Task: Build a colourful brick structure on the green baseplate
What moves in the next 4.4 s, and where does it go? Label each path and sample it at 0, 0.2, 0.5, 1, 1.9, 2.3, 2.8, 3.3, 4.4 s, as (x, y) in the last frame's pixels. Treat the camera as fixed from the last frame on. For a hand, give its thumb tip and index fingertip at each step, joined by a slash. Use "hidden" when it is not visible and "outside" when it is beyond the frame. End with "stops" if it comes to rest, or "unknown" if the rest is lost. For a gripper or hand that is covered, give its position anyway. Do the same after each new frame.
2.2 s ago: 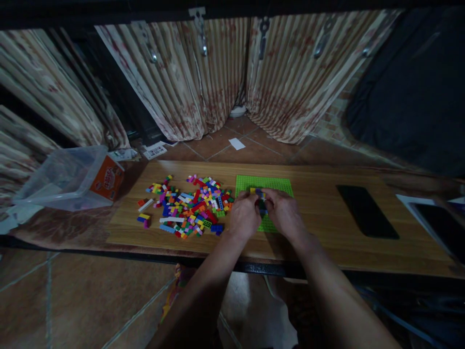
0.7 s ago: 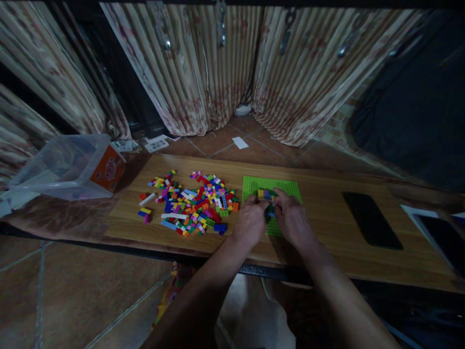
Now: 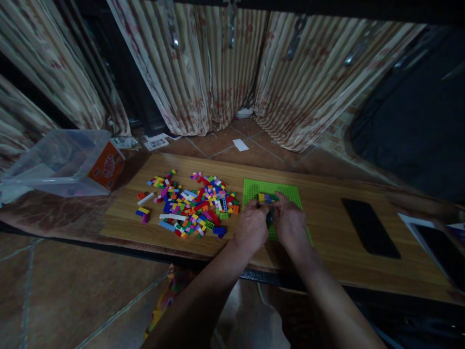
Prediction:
orange brick: (235, 209) (235, 209) (235, 209) (235, 209) (235, 209) (235, 209) (235, 209) (246, 205) (232, 217)
left hand: (262, 217)/(273, 209) (262, 217)/(273, 210) (264, 218)/(274, 209) (263, 217)/(274, 208) (265, 219)/(276, 205) (225, 181)/(224, 173) (199, 178)/(196, 175) (210, 179)/(207, 176) (213, 181)/(211, 177)
right hand: (277, 207)/(271, 194) (280, 208)/(277, 193) (283, 206)/(289, 194) (278, 206)/(284, 196) (300, 200)/(300, 198) (290, 202)/(288, 198) (242, 217)/(236, 207) (246, 211)/(241, 200) (229, 221)/(225, 212)

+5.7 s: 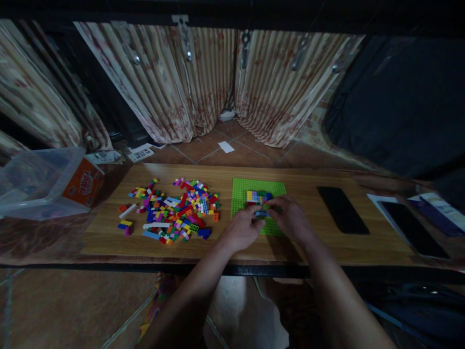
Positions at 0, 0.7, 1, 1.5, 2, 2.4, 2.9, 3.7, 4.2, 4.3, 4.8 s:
left hand: (264, 223)/(265, 208) (268, 224)/(265, 209) (268, 225)/(264, 208) (266, 227)/(265, 209) (244, 201)/(242, 191) (195, 179)/(195, 176) (189, 180)/(191, 178) (193, 180)/(194, 178) (202, 182)/(202, 180) (209, 185)/(209, 182) (249, 210)/(253, 204)
right hand: (269, 210)/(265, 206) (272, 206)/(271, 206) (269, 205)/(270, 206) (266, 203)/(270, 206) (285, 194)/(282, 198) (238, 214)/(234, 213) (214, 218)/(209, 213) (209, 216)/(209, 213) (223, 201)/(219, 201) (240, 195)/(235, 194) (270, 201)/(265, 201)

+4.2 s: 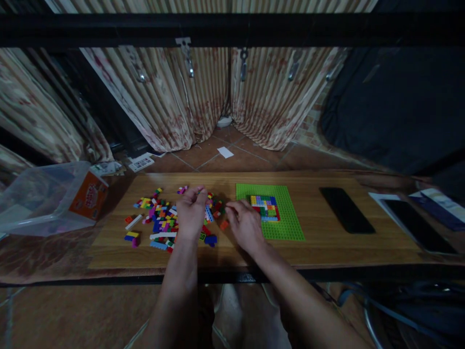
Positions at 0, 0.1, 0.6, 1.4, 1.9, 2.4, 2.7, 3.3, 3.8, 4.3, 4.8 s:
left hand: (208, 190)/(207, 188) (214, 192)/(214, 189) (255, 216)/(258, 209) (261, 223)/(265, 217) (261, 224)/(264, 216) (262, 222)/(264, 214) (262, 221)/(264, 214) (262, 222)/(265, 214) (262, 224)/(266, 215) (263, 224)/(263, 211) (262, 223)/(262, 211)
right hand: (229, 208)/(225, 207) (246, 201)/(240, 200) (275, 205)/(270, 205) (271, 207)/(267, 209) (271, 208)/(267, 210) (269, 206)/(267, 209) (268, 207)/(266, 210) (270, 207)/(266, 209) (270, 207)/(266, 210) (274, 208)/(272, 209) (270, 212)/(269, 209)

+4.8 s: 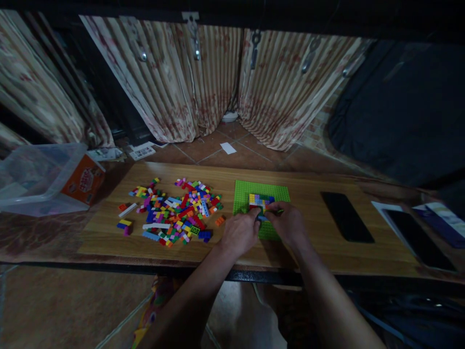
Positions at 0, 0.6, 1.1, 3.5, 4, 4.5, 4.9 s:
small magenta brick: (127, 231) (127, 231) (127, 231) (127, 231) (127, 231) (127, 231) (155, 227)
left hand: (258, 223)/(260, 210) (261, 227)/(265, 218) (260, 228)/(265, 221) (237, 201)/(247, 193) (224, 197)/(233, 188) (203, 191)/(212, 184) (137, 226)/(126, 231)

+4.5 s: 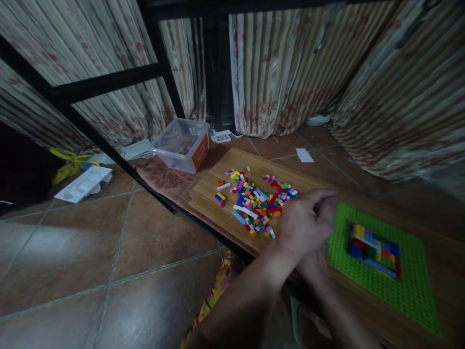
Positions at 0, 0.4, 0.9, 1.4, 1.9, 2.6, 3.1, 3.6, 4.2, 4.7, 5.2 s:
small magenta brick: (222, 204) (246, 211) (285, 222) (338, 239) (403, 256) hidden hidden hidden hidden hidden hidden
left hand: (329, 199)/(340, 194) (232, 200)/(220, 200) (229, 200)/(228, 198) (336, 243)/(341, 234) (362, 255)/(375, 251) (369, 267)/(386, 262) (368, 268)/(384, 262) (364, 268)/(382, 261) (337, 212)/(343, 206) (317, 196)/(316, 191) (327, 201)/(323, 195)
right hand: (287, 227)/(284, 219) (295, 229)/(292, 220) (309, 228)/(303, 222) (352, 246)/(339, 237) (404, 260)/(391, 256) (383, 257)/(380, 254) (393, 259)/(391, 260) (388, 259)/(387, 257) (370, 253)/(359, 247) (303, 242)/(295, 241) (395, 252)/(376, 243)

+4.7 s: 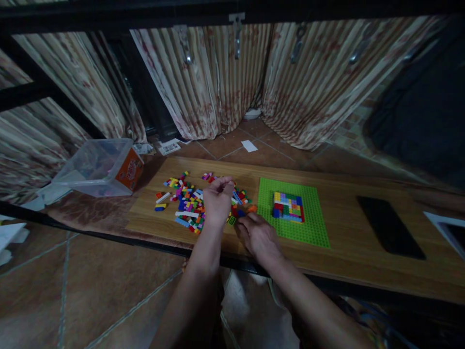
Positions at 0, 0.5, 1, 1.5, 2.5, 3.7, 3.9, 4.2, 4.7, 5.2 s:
green baseplate with brick structure: (290, 208) (290, 208) (290, 208) (290, 208) (290, 208) (290, 208) (290, 208) (290, 208) (293, 208) (306, 211)
left hand: (234, 183)/(234, 179) (242, 185)/(241, 181) (250, 193)/(254, 189) (250, 194)/(254, 190) (251, 195)/(256, 191) (252, 195)/(257, 192) (252, 195)/(256, 192) (244, 191)/(247, 187) (218, 183)/(220, 180) (218, 185)/(222, 183)
right hand: (241, 225)/(237, 227) (291, 207)/(283, 205) (305, 215)/(296, 211) (306, 214)/(295, 202) (305, 214)/(297, 200) (302, 215)/(303, 207) (301, 215)/(302, 207) (301, 212)/(302, 204) (287, 210)/(297, 194) (309, 216)/(304, 193)

